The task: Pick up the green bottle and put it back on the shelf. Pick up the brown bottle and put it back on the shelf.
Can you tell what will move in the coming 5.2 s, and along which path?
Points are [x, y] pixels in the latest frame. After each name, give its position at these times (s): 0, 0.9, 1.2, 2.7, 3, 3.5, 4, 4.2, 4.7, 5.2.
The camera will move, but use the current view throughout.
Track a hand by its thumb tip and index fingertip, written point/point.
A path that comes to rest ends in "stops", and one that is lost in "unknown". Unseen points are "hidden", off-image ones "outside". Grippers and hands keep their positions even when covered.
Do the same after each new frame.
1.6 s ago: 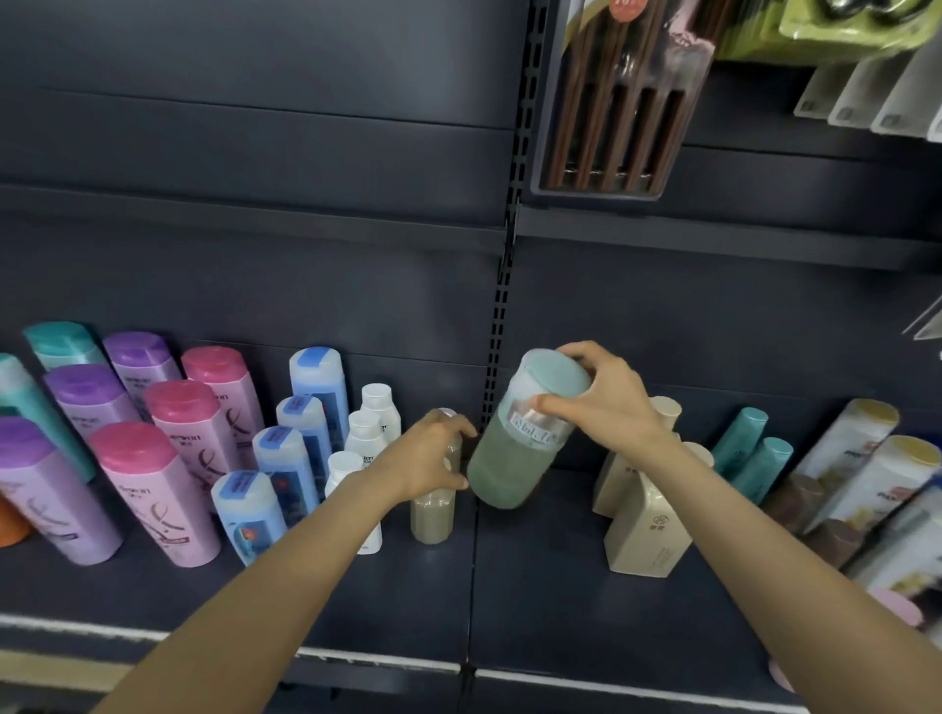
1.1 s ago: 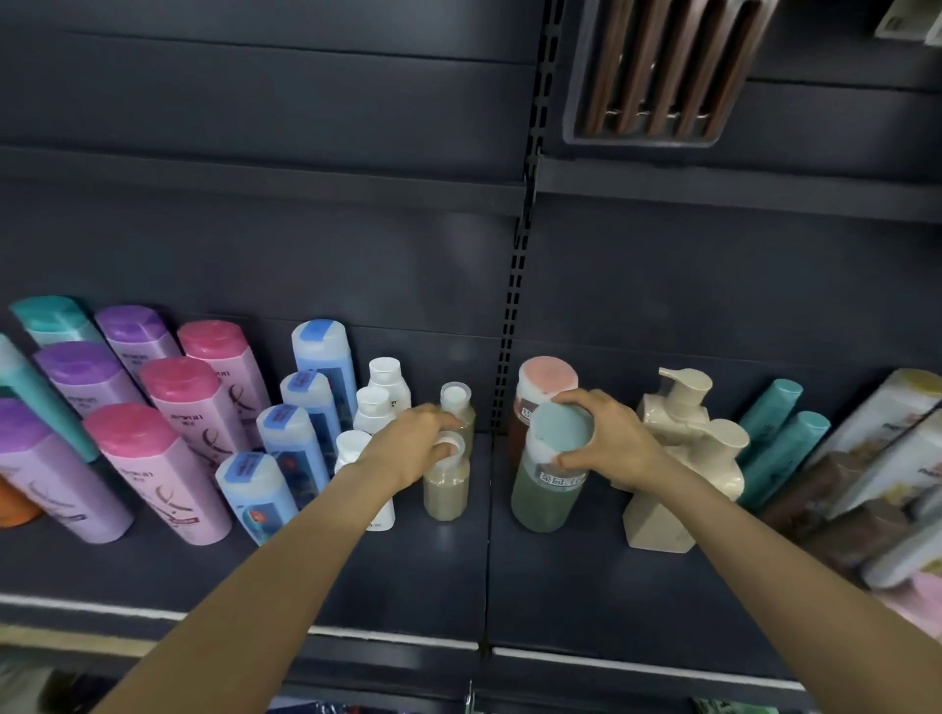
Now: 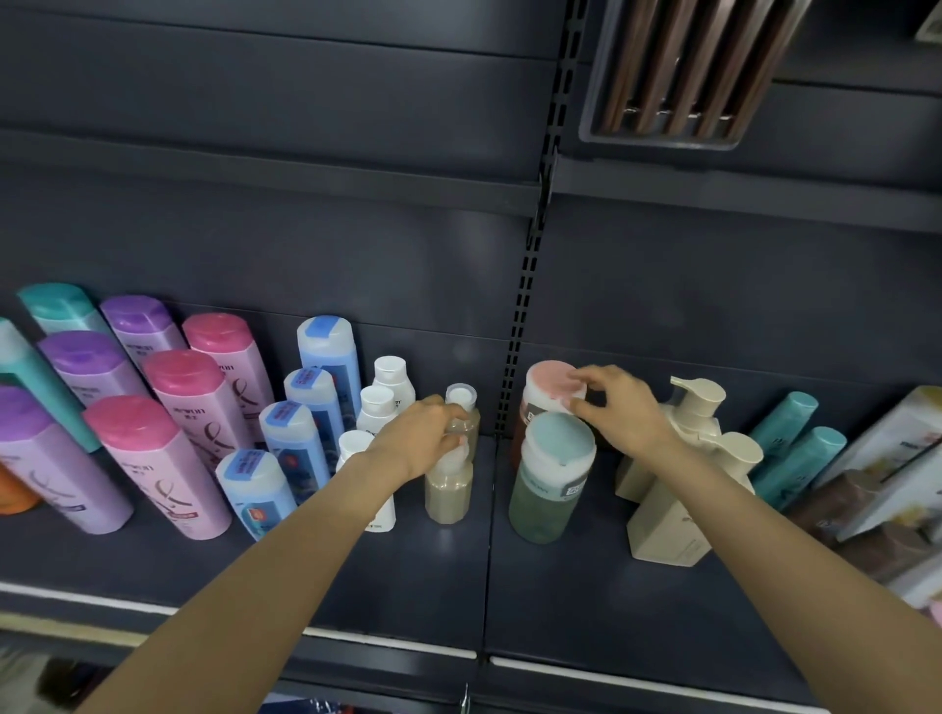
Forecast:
brown bottle with pink lid: [542, 403] [540, 394] [542, 342] [549, 289] [544, 273] [529, 318] [524, 321] [525, 318] [523, 310] [523, 325]
left hand: [461, 429]/[467, 410] [474, 447]/[470, 425] [489, 373]/[469, 357] [502, 352]/[468, 218] [469, 290]/[438, 241] [457, 284]/[458, 311] [440, 280]/[461, 338] [439, 300]/[459, 328] [434, 278]/[453, 333] [458, 342]/[474, 357]
right hand: [566, 399]/[567, 371] [542, 373]/[570, 344] [565, 304]/[592, 286] [657, 329]/[639, 256] [663, 273]/[633, 248] [636, 251]/[606, 257] [645, 260]/[608, 276] [640, 256]/[609, 276] [639, 274]/[609, 279] [588, 281]/[607, 249]

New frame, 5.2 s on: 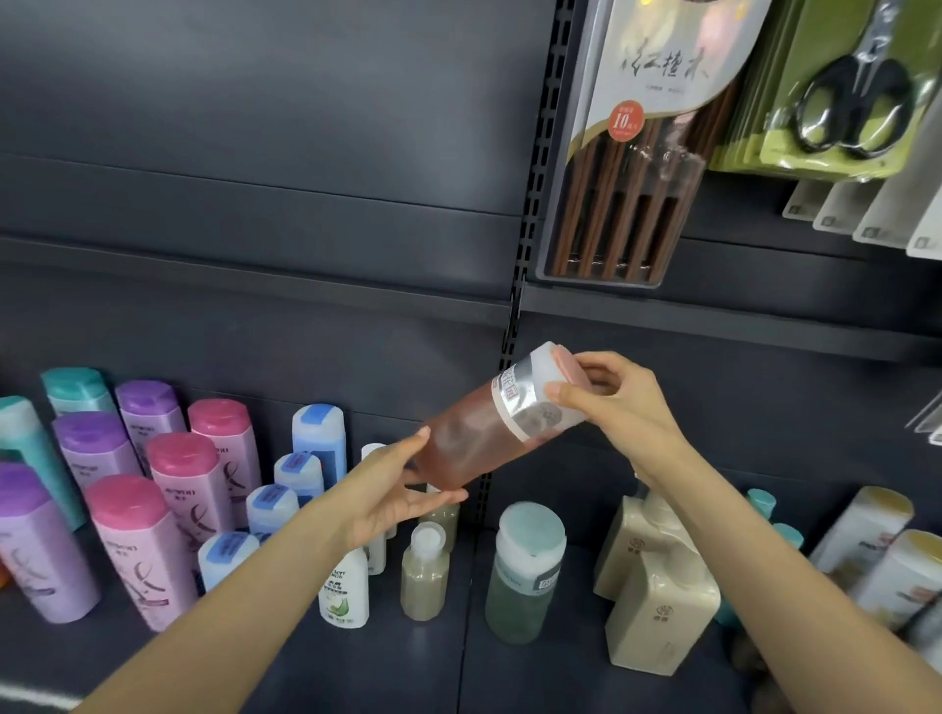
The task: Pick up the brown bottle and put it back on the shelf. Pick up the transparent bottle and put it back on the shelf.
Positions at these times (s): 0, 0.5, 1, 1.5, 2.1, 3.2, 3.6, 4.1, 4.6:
brown bottle with pink lid: [497, 420] [510, 435] [513, 484] [509, 493] [505, 505] stops
small transparent bottle: [424, 576] [424, 576] [424, 576] [424, 576] [424, 576] [418, 438] [420, 445] [399, 494] [394, 516]
left hand: [436, 434]/[451, 448] [447, 464]/[445, 449] [442, 517]/[451, 479] [443, 518]/[451, 480] [441, 518]/[450, 481] [385, 401]/[382, 390] [353, 418]/[354, 401] [316, 472]/[326, 456] [306, 514]/[320, 482]
right hand: [544, 386]/[562, 360] [517, 426]/[531, 377] [522, 491]/[515, 442] [524, 482]/[520, 442] [510, 485]/[519, 447] [492, 460]/[483, 462] [479, 449]/[455, 462] [444, 530]/[457, 465] [439, 561]/[453, 504]

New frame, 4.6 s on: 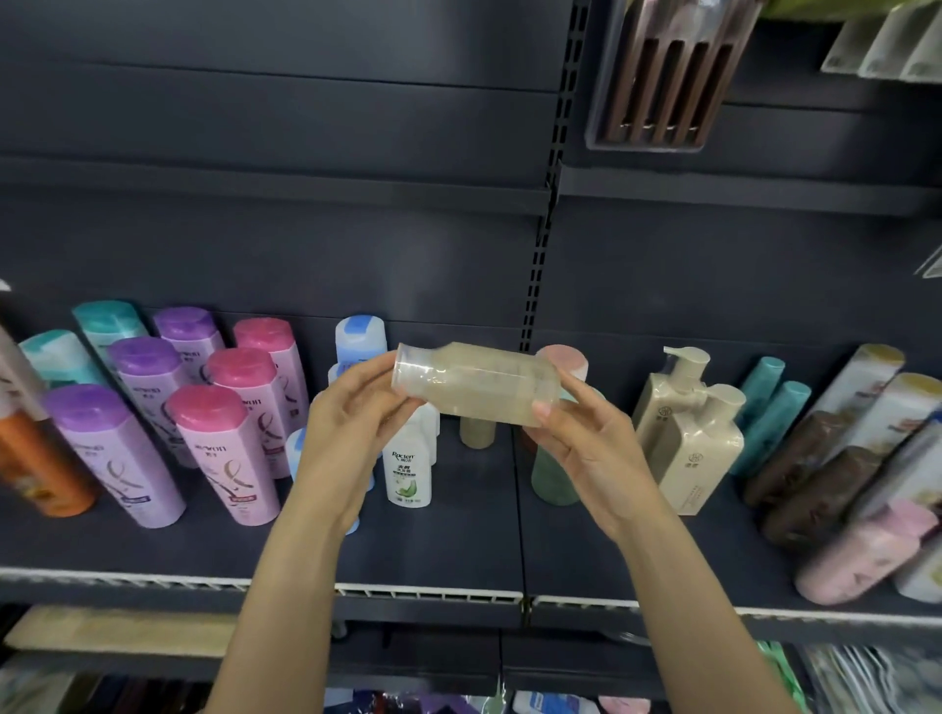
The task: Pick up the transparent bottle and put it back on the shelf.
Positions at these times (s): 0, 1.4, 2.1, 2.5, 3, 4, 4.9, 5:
small transparent bottle: [478, 381] [490, 454] [481, 461] stops
small transparent bottle: [477, 430] [477, 430] [476, 406] [476, 412] [481, 383] [474, 346] [487, 346] [493, 347]
left hand: [408, 379]/[412, 354] [506, 430]/[483, 414] [491, 395]/[481, 381] [494, 387]/[478, 366] [494, 351]/[480, 332] [419, 327]/[424, 309] [435, 329]/[426, 291] [442, 319]/[432, 304]
right hand: [533, 406]/[532, 364] [559, 412]/[556, 386] [557, 377]/[552, 356] [542, 376]/[543, 348] [540, 371]/[539, 346] [534, 357]/[526, 313] [544, 325]/[520, 345] [546, 320]/[525, 356]

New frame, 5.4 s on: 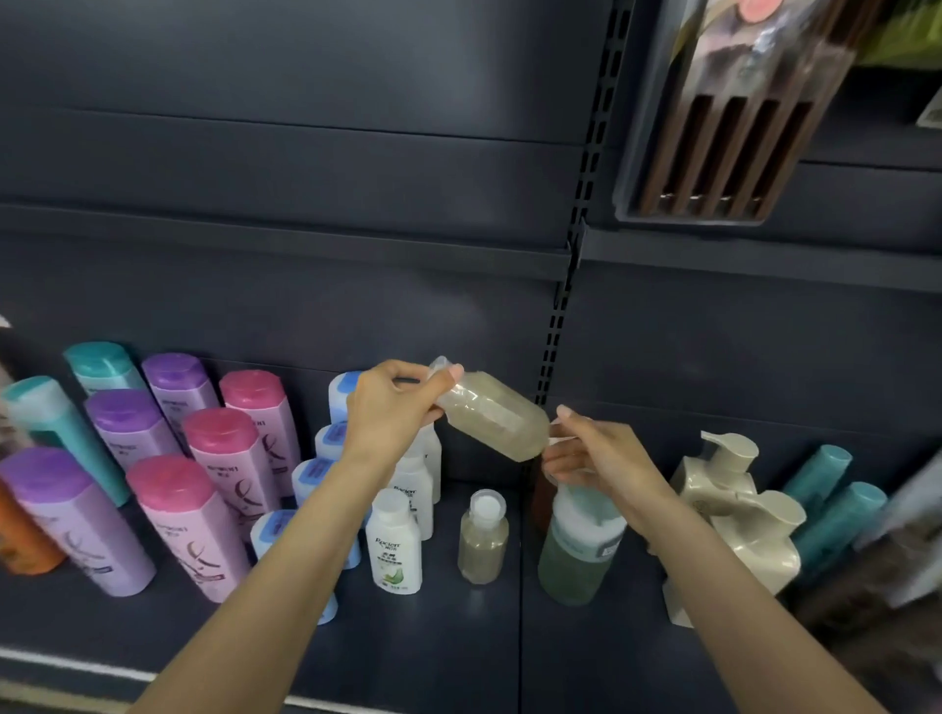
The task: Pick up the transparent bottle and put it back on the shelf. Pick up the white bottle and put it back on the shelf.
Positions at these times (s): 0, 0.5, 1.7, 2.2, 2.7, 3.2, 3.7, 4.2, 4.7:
small transparent bottle: [492, 411] [497, 447] [499, 467] [478, 478] stops
white bottle with green label: [393, 545] [393, 545] [393, 545] [395, 545] [381, 523] [380, 471] [393, 471] [383, 463] [378, 466]
left hand: [457, 364]/[438, 374] [512, 425]/[490, 408] [471, 451]/[472, 428] [397, 526]/[407, 479] [377, 496]/[371, 471] [297, 459]/[290, 434] [283, 474]/[294, 432] [272, 488]/[263, 430] [265, 476]/[256, 431]
right hand: [554, 409]/[542, 432] [565, 442]/[558, 415] [503, 464]/[487, 439] [478, 518]/[467, 491] [463, 515]/[461, 473] [472, 473]/[428, 509] [473, 477]/[463, 462] [453, 516]/[468, 441] [453, 496]/[474, 447]

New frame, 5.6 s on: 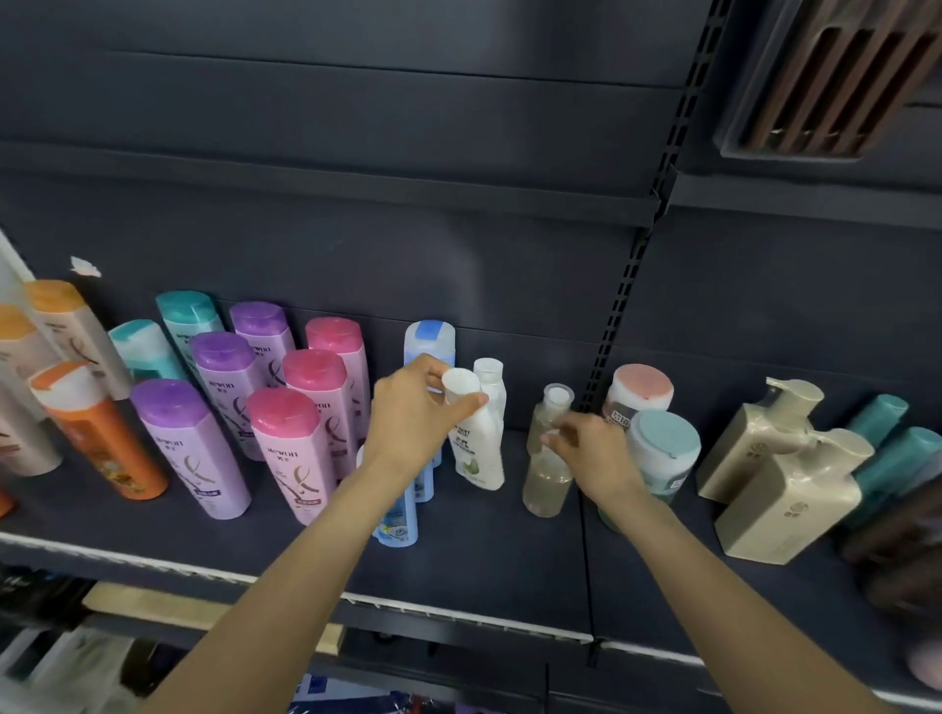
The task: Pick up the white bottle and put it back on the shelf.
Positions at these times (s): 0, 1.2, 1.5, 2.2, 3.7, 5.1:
white bottle with green label: [474, 433] [479, 474] stops
white bottle with green label: [481, 431] [481, 431] [481, 431] [480, 417] [553, 309] [526, 319]
left hand: [483, 391]/[456, 379] [498, 437]/[464, 427] [495, 422]/[458, 409] [417, 399]/[426, 370] [478, 317]/[478, 280] [452, 336]/[461, 360]
right hand: [546, 436]/[552, 432] [546, 451]/[542, 430] [523, 432]/[530, 395] [478, 399]/[481, 382] [638, 303]/[626, 287] [571, 292]/[578, 269]

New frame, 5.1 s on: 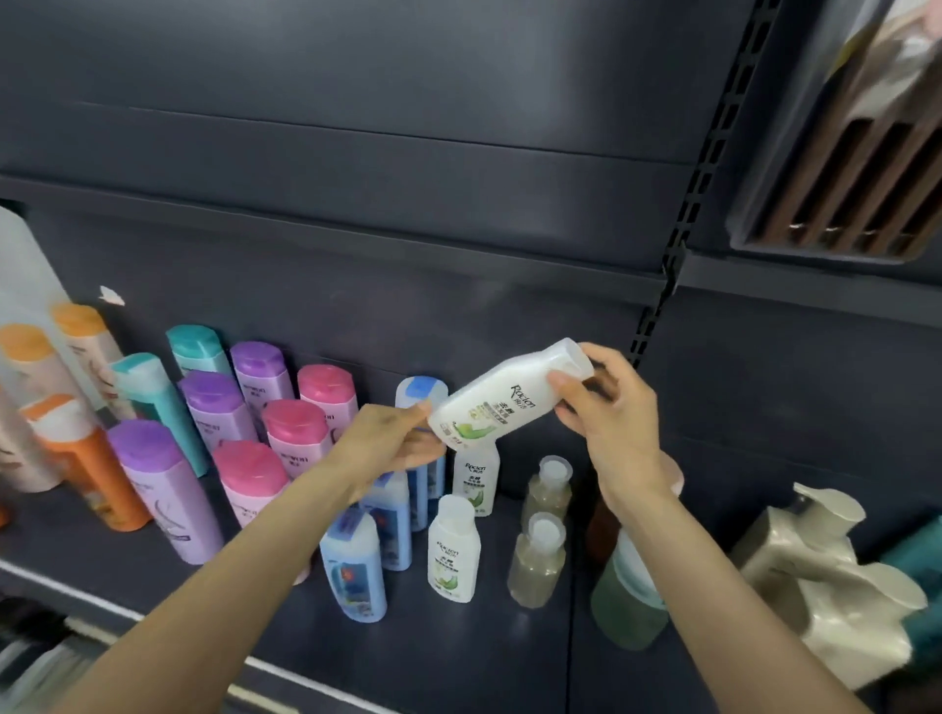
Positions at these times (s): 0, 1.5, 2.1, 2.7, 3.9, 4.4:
white bottle with green label: [508, 395] [452, 489] stops
white bottle with green label: [475, 476] [475, 476] [470, 454] [479, 419] [471, 349] [447, 344]
left hand: [430, 404]/[439, 430] [399, 457]/[416, 422] [423, 427]/[433, 372] [429, 410]/[437, 363] [394, 364]/[396, 292] [365, 372]/[368, 296]
right hand: [553, 375]/[562, 351] [452, 480]/[471, 459] [472, 439]/[480, 426] [498, 383]/[496, 371] [546, 368]/[545, 347] [527, 365]/[537, 330]

